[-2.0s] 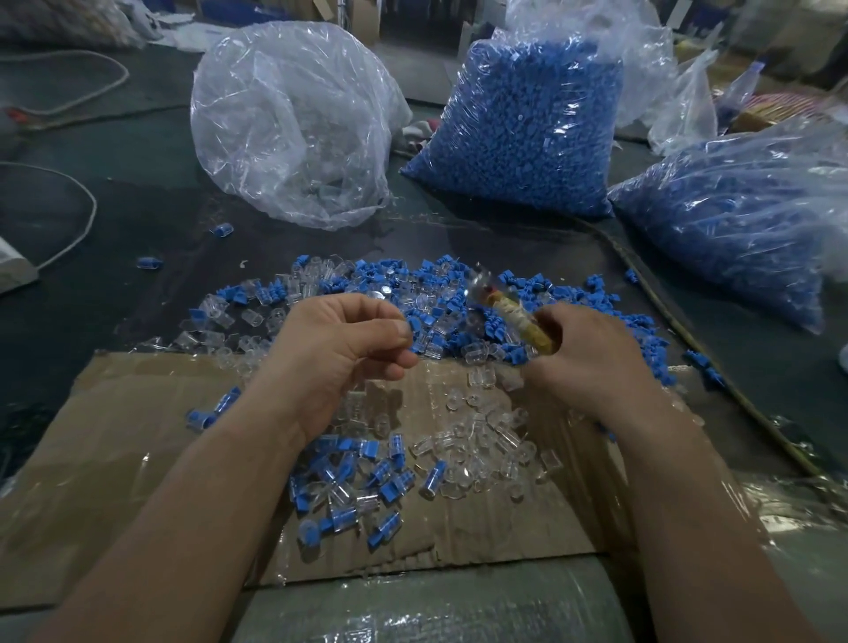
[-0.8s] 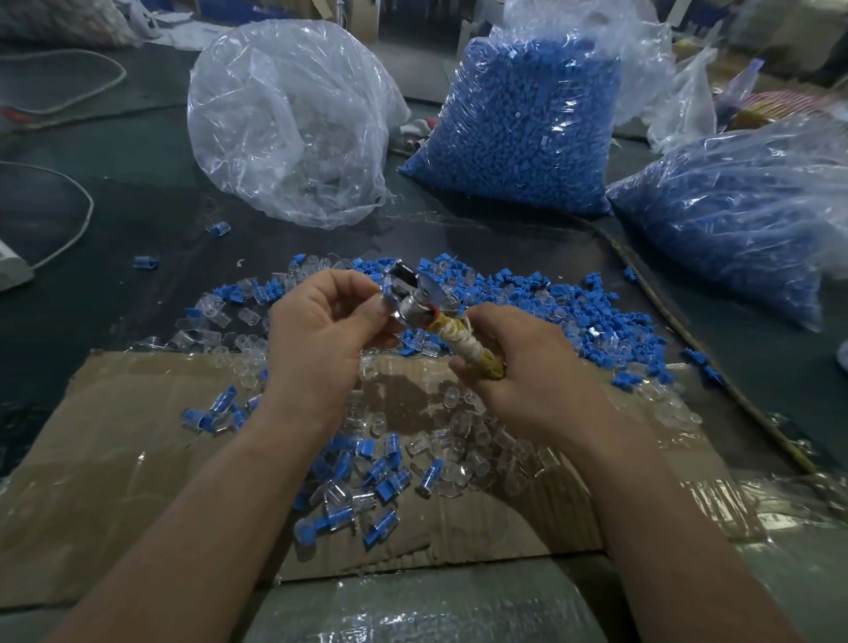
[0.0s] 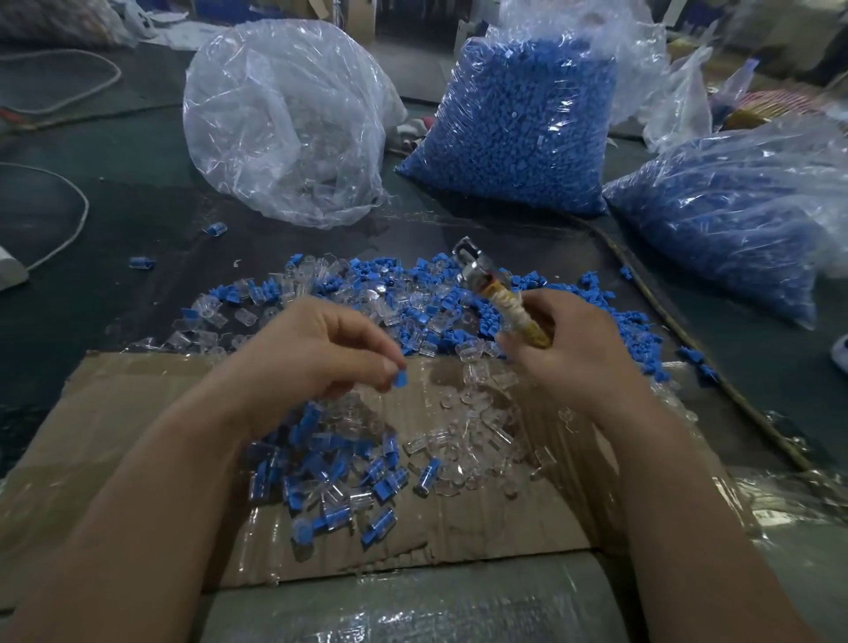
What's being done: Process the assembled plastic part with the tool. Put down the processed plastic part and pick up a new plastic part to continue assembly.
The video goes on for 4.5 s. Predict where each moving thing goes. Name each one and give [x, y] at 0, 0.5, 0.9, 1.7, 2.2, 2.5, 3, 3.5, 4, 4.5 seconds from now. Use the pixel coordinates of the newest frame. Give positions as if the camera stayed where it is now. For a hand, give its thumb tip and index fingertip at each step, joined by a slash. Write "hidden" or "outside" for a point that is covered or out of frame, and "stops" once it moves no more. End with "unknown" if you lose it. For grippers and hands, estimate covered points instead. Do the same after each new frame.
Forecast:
pliers with yellow and red handles: [502, 297] [512, 326] [524, 337] [585, 357] stops
blue and clear plastic part: [399, 379] [405, 459] stops
left hand: [395, 376]/[406, 373] [427, 408]/[424, 420] [398, 337]/[399, 341] [409, 345]/[412, 347] [409, 345]/[414, 348] [410, 344]/[413, 345] [434, 349]/[443, 311] [403, 328]/[416, 317] [409, 331]/[407, 327] [415, 337]/[419, 327]
right hand: [488, 335]/[498, 309] [494, 353]/[526, 320] [499, 366]/[539, 336] [444, 335]/[448, 307] [412, 348]/[408, 330] [419, 346]/[416, 344] [414, 343]/[414, 335] [430, 337]/[421, 312] [430, 325]/[434, 316] [413, 337]/[420, 334]

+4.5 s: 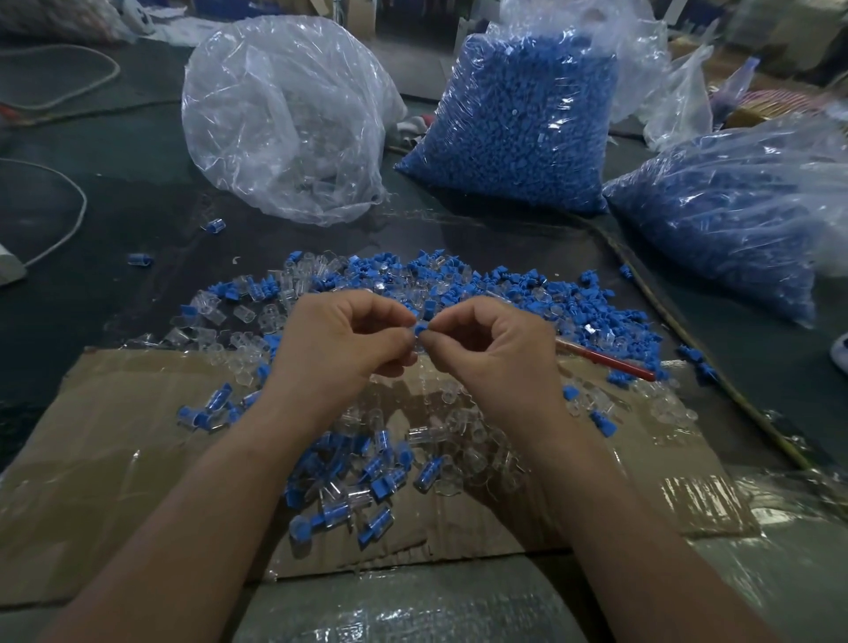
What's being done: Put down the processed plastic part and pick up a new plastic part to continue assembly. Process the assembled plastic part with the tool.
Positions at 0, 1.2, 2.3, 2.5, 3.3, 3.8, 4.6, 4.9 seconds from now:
pliers with yellow and red handles: [583, 353] [583, 353] [510, 342] [512, 337] [463, 302] [447, 313] [441, 319] [489, 301]
blue and clear plastic part: [420, 329] [422, 341] [412, 333] [411, 333] [388, 291] [389, 286] [385, 291] [395, 301]
left hand: [415, 334]/[419, 324] [419, 351]/[421, 346] [411, 342]/[409, 335] [411, 341]/[408, 332] [385, 296]/[385, 287] [391, 293]/[390, 286] [385, 293]/[385, 288] [393, 312]/[386, 298]
right hand: [413, 334]/[420, 331] [421, 344]/[413, 306] [508, 388]/[533, 327] [518, 369]/[521, 311] [488, 356]/[465, 289] [468, 364]/[450, 304] [464, 364]/[441, 316] [504, 359]/[479, 298]

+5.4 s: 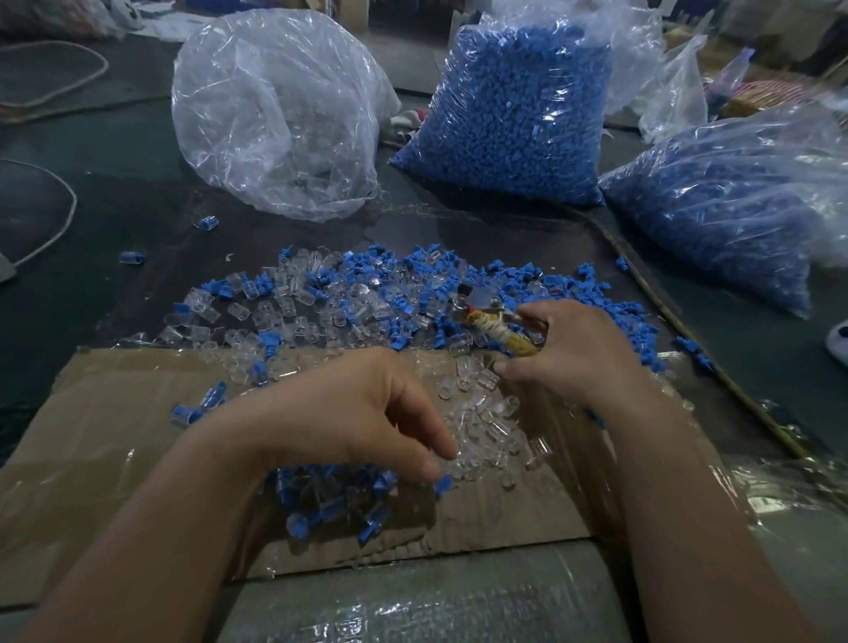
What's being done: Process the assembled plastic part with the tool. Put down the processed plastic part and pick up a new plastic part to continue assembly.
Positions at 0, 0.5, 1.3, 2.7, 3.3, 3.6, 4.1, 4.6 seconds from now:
pliers with yellow and red handles: [497, 326] [504, 335] [578, 351] stops
blue and clear plastic part: hidden hidden hidden [422, 350] [411, 329] [413, 328] [382, 401] [421, 350]
left hand: [452, 473]/[465, 461] [403, 325]/[405, 330] [378, 299]/[381, 303] [393, 313]/[397, 319] [413, 341]/[416, 323] [425, 335]/[423, 326] [371, 296]/[381, 280] [389, 302]/[399, 292]
right hand: [487, 360]/[511, 315] [485, 366]/[514, 307] [400, 353]/[374, 313] [423, 342]/[408, 337] [408, 333]/[402, 317] [396, 337]/[406, 329] [379, 388]/[366, 374] [424, 347]/[422, 347]

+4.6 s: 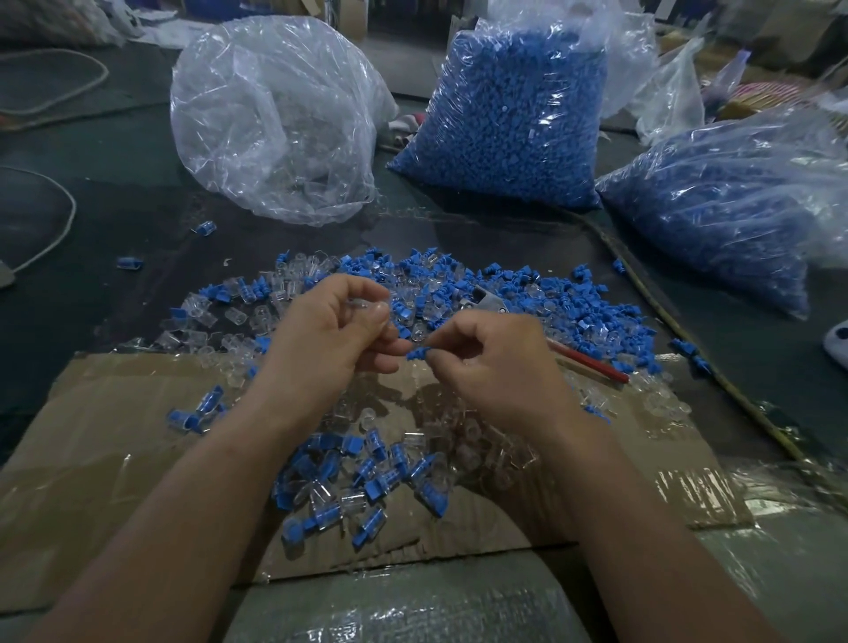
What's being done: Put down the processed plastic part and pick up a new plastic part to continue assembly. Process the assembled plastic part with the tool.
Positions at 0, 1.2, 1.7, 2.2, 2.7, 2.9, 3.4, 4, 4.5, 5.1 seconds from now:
pliers with yellow and red handles: [563, 351] [563, 351] [563, 351] [563, 351] [563, 351] [563, 351] [500, 339] [476, 276] [435, 311] [432, 315]
blue and clear plastic part: [416, 354] [412, 329] [410, 332] [410, 338] [415, 342] [410, 337] [409, 336] [388, 302] [373, 286] [369, 287]
left hand: [384, 307]/[393, 297] [408, 337]/[416, 316] [404, 342]/[401, 333] [409, 353]/[409, 347] [413, 357]/[413, 355] [408, 349]/[404, 342] [405, 346]/[401, 339] [390, 312]/[385, 304] [374, 293]/[372, 284] [370, 291]/[369, 286]
right hand: [419, 351]/[416, 351] [408, 342]/[395, 302] [405, 349]/[400, 298] [407, 346]/[410, 296] [402, 358]/[406, 308] [471, 322]/[490, 282] [498, 393]/[525, 322] [503, 328]/[489, 272] [467, 356]/[448, 287] [465, 360]/[441, 323]

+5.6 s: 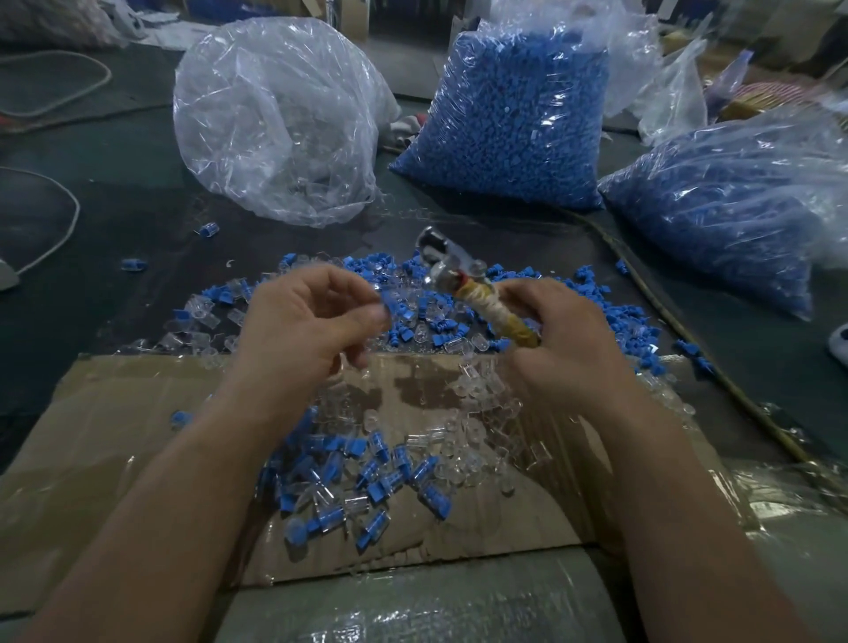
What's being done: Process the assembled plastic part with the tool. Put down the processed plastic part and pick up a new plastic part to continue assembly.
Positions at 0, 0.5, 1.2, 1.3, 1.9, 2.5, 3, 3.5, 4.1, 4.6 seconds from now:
pliers with yellow and red handles: [478, 292] [511, 321] [515, 331] [511, 330] [576, 348] stops
blue and clear plastic part: [388, 305] [426, 535] [443, 560] stops
left hand: [389, 319]/[381, 305] [458, 500]/[464, 491] [394, 336]/[395, 333] [396, 336]/[397, 334] [400, 337]/[402, 336] [400, 335]/[403, 336] [399, 335]/[402, 340] [412, 340]/[411, 341] [412, 354]/[432, 337] [406, 342]/[425, 329]
right hand: [501, 343]/[484, 285] [490, 348]/[528, 301] [489, 363]/[534, 318] [486, 364]/[535, 319] [430, 330]/[437, 283] [416, 368]/[397, 341] [432, 377]/[405, 327] [413, 351]/[403, 324] [425, 337]/[406, 315] [429, 331]/[417, 307]

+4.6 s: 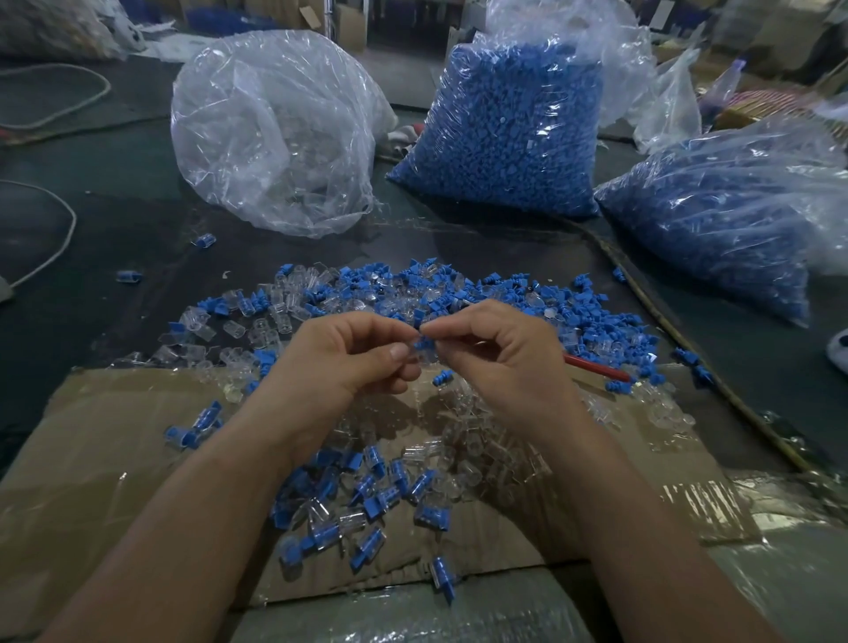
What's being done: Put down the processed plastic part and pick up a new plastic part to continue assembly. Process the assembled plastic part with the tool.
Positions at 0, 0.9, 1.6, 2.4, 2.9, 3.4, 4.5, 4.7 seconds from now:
pliers with yellow and red handles: [583, 365] [583, 365] [583, 365] [583, 365] [583, 365] [583, 365] [491, 354] [491, 356]
blue and clear plastic part: [421, 345] [410, 352] [415, 346] [414, 357] [418, 356] [417, 361] [401, 347] [402, 347]
left hand: [403, 355]/[423, 341] [411, 342]/[414, 349] [407, 360]/[416, 344] [410, 366]/[411, 361] [412, 374]/[416, 361] [416, 379]/[416, 370] [403, 362]/[402, 359] [404, 363]/[402, 357]
right hand: [426, 344]/[414, 320] [416, 361]/[401, 334] [415, 360]/[410, 332] [406, 376]/[400, 326] [413, 364]/[411, 321] [413, 365]/[405, 327] [478, 391]/[510, 323] [493, 394]/[507, 328]

